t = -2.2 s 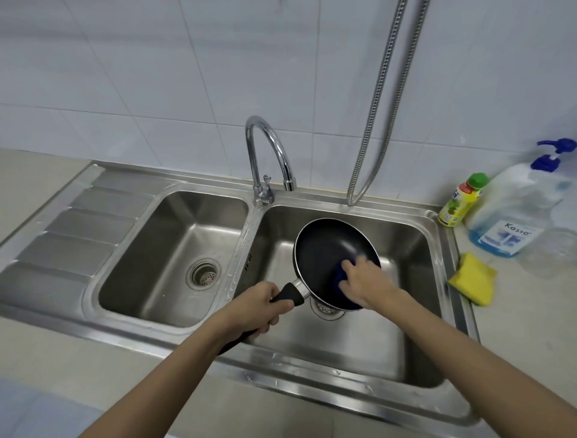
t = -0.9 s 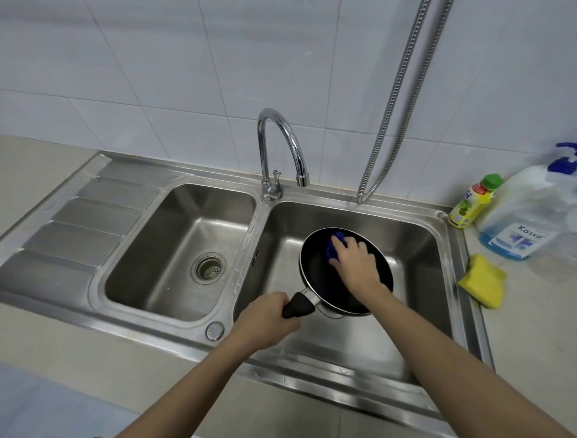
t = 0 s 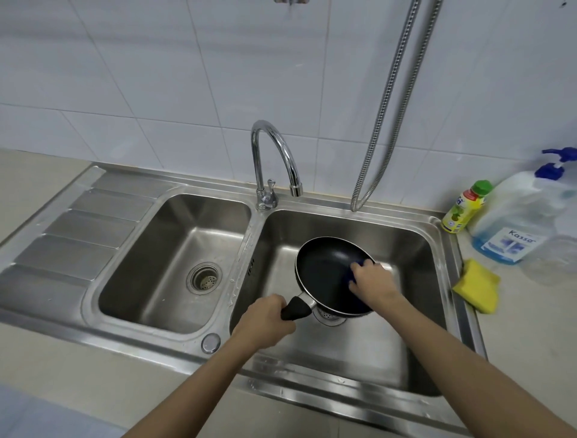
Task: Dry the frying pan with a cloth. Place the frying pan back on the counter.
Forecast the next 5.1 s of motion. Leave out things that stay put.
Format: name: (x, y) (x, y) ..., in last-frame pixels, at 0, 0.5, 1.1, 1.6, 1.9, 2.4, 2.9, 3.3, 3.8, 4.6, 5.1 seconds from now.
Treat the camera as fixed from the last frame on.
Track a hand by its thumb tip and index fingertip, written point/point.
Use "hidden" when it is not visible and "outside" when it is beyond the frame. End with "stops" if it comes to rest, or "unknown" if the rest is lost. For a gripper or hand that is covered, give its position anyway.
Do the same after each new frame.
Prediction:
black frying pan: (336, 276) (322, 252) (341, 271) (342, 262) (341, 243) (354, 262) (342, 259) (349, 248) (336, 260) (359, 266) (356, 248)
dark blue cloth: (355, 275) (373, 252) (326, 249) (384, 258) (373, 289) (328, 223) (387, 267) (351, 264) (365, 244) (366, 265) (438, 296)
left hand: (288, 323)/(283, 317) (297, 301)/(297, 300) (305, 311)/(299, 325) (303, 309)/(299, 324) (311, 288)/(312, 303) (321, 306)/(317, 319) (305, 313)/(302, 327) (318, 299)/(312, 307) (291, 298)/(280, 295) (302, 301)/(288, 302) (303, 294)/(290, 293)
right hand: (352, 279)/(355, 266) (372, 245)/(379, 223) (316, 266)/(317, 242) (379, 229)/(380, 232) (374, 269)/(381, 266) (319, 231)/(321, 210) (384, 236)/(388, 239) (341, 263)/(354, 246) (355, 248)/(360, 232) (359, 272)/(360, 251) (432, 279)/(438, 268)

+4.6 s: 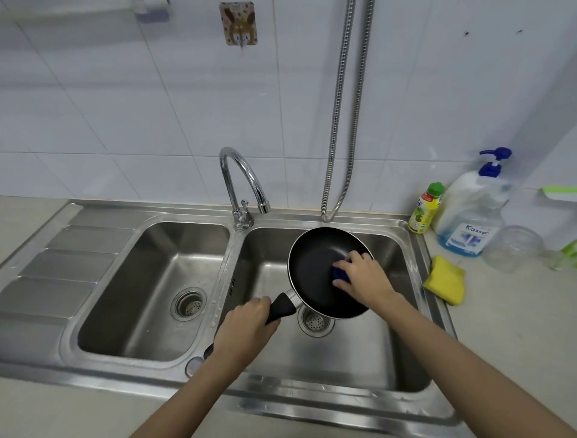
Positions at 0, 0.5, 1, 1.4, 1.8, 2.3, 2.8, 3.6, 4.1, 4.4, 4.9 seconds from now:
black frying pan: (330, 273) (327, 257) (385, 269) (452, 294) outside hidden hidden outside outside outside outside
dark blue cloth: (341, 272) (408, 294) (478, 323) (478, 323) (478, 323) (478, 323) hidden hidden hidden hidden hidden
left hand: (279, 312)/(266, 314) (281, 306)/(268, 306) (323, 312)/(309, 309) (379, 335)/(359, 331) outside unknown
right hand: (333, 279)/(333, 259) (399, 277)/(404, 267) (440, 289)/(441, 316) (517, 353)/(516, 372) outside unknown

